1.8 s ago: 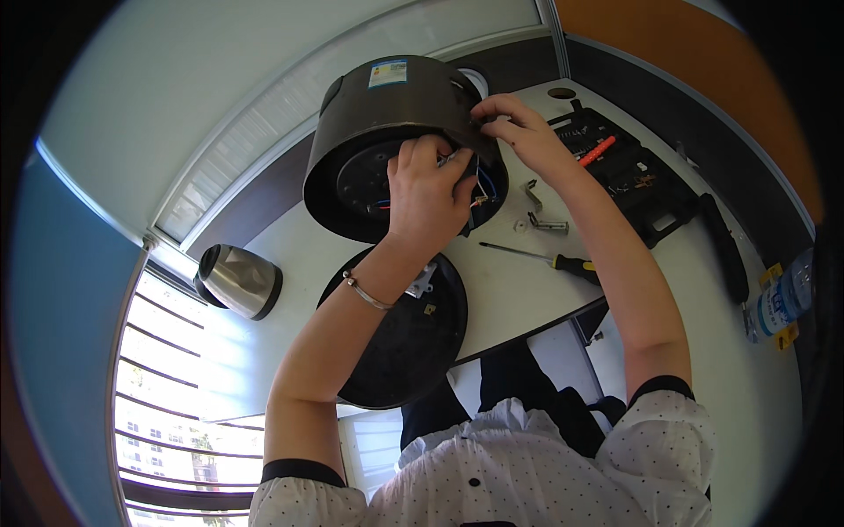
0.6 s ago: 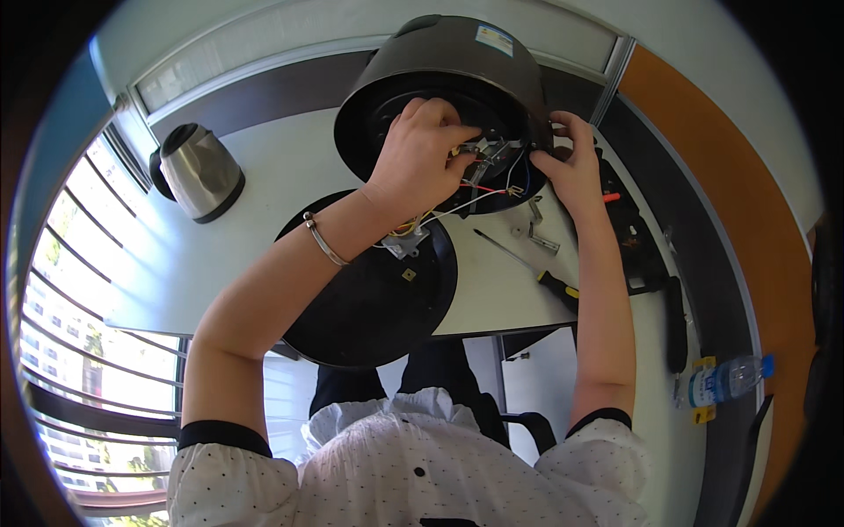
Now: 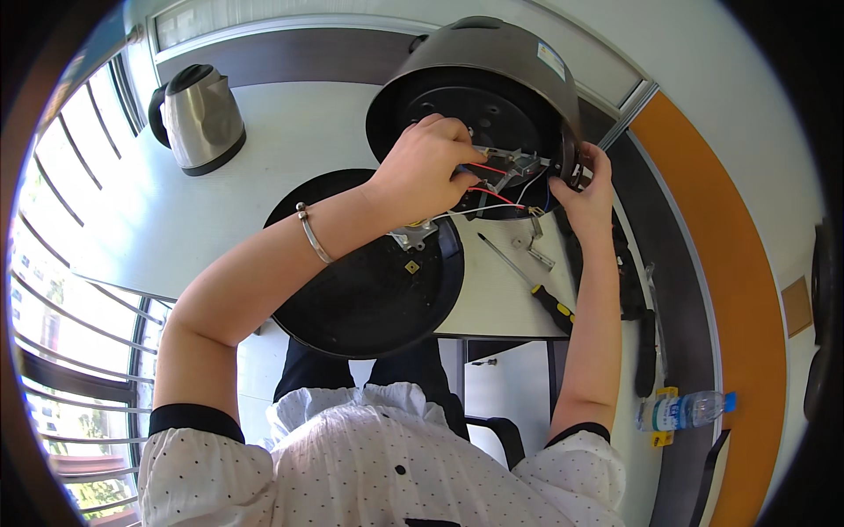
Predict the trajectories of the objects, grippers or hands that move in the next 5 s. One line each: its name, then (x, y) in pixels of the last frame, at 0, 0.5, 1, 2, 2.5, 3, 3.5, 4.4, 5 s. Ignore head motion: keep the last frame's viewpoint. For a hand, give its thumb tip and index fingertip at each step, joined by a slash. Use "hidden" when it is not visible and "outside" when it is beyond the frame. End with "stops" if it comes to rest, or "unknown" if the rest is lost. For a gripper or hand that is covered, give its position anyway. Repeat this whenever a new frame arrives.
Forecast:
left hand: (468, 180)/(480, 160) (459, 187)/(468, 166) (446, 193)/(455, 173) (481, 182)/(493, 161) (490, 166)/(488, 149) (490, 154)/(482, 143) (490, 151)/(477, 143) (496, 151)/(481, 143) (498, 152)/(484, 141)
right hand: (553, 177)/(578, 143) (551, 182)/(578, 147) (550, 185)/(576, 143) (535, 182)/(570, 145) (536, 181)/(569, 145) stops

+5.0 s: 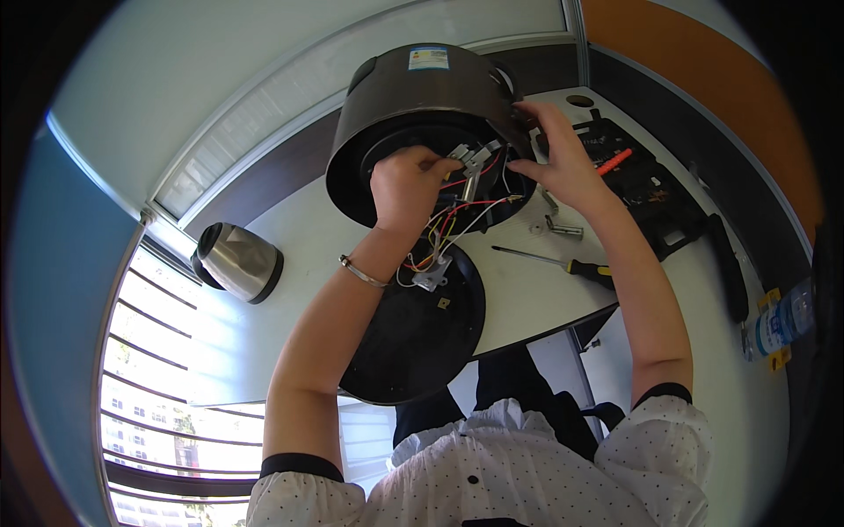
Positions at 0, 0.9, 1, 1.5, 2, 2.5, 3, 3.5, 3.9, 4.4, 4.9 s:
left hand: (455, 165)/(439, 164) (450, 167)/(433, 167) (450, 167)/(433, 167) (456, 165)/(439, 165) (461, 166)/(442, 174) (470, 178)/(448, 177) (469, 191)/(457, 179) (367, 224)/(364, 219) (322, 247)/(326, 247) (316, 253)/(322, 255) (313, 255)/(319, 257)
right hand: (514, 162)/(517, 106) (510, 162)/(513, 110) (511, 163)/(513, 110) (511, 164)/(514, 108) (508, 157)/(518, 110) (512, 153)/(524, 111) (510, 152)/(524, 110) (516, 156)/(530, 107) (537, 164)/(543, 104) (506, 189)/(492, 164) (528, 225)/(527, 219)

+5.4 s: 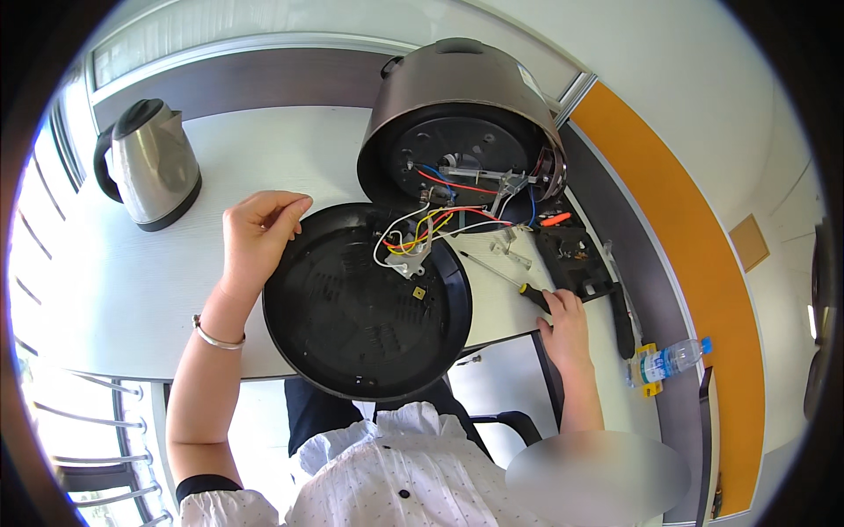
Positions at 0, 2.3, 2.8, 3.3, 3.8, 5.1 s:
black and yellow screwdriver: (524, 287) (542, 296) (538, 301) (538, 314) (524, 315) (498, 281)
grey metal plate with wires: (407, 261) (407, 261) (407, 261) (407, 261) (415, 262) (428, 224)
left hand: (303, 205)/(303, 205) (490, 189)/(488, 180) (442, 174)/(437, 174) (390, 220)/(383, 219) (394, 280)/(399, 265) (412, 204)/(410, 209)
right hand: (545, 322)/(547, 294) (543, 333)/(544, 305) (539, 336)/(539, 309) (540, 347)/(542, 322) (536, 341)/(538, 318) (506, 302)/(504, 280)

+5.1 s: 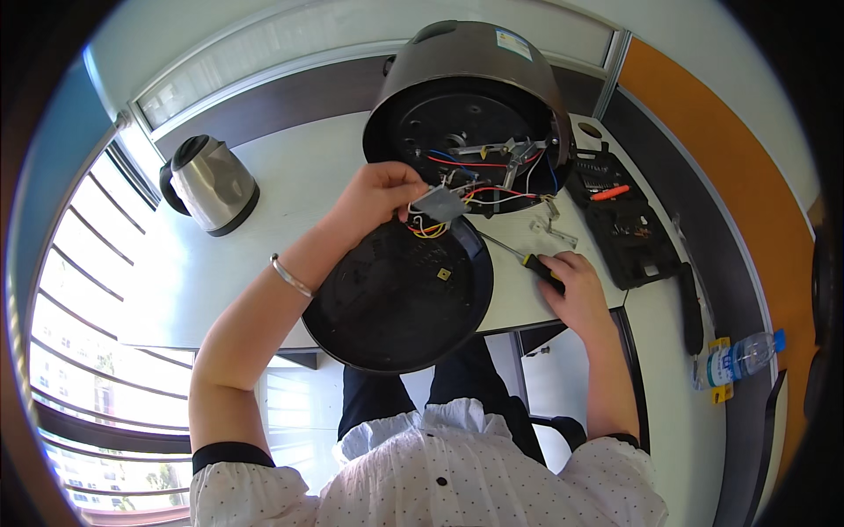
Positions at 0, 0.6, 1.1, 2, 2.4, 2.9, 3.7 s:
grey metal plate with wires: (439, 204) (450, 177) (468, 155) (471, 139) (474, 141) (447, 168) (455, 146)
left hand: (420, 188)/(422, 193) (433, 150)/(436, 163) (450, 142)/(454, 126) (458, 130)/(457, 122) (462, 133)/(455, 126) (429, 162)/(426, 155) (441, 139)/(437, 131)
right hand: (547, 284)/(544, 259) (468, 181)/(467, 176) (482, 152)/(492, 154) (528, 195)/(530, 185) (523, 203)/(524, 193) (521, 213)/(523, 205) (531, 213)/(533, 205)

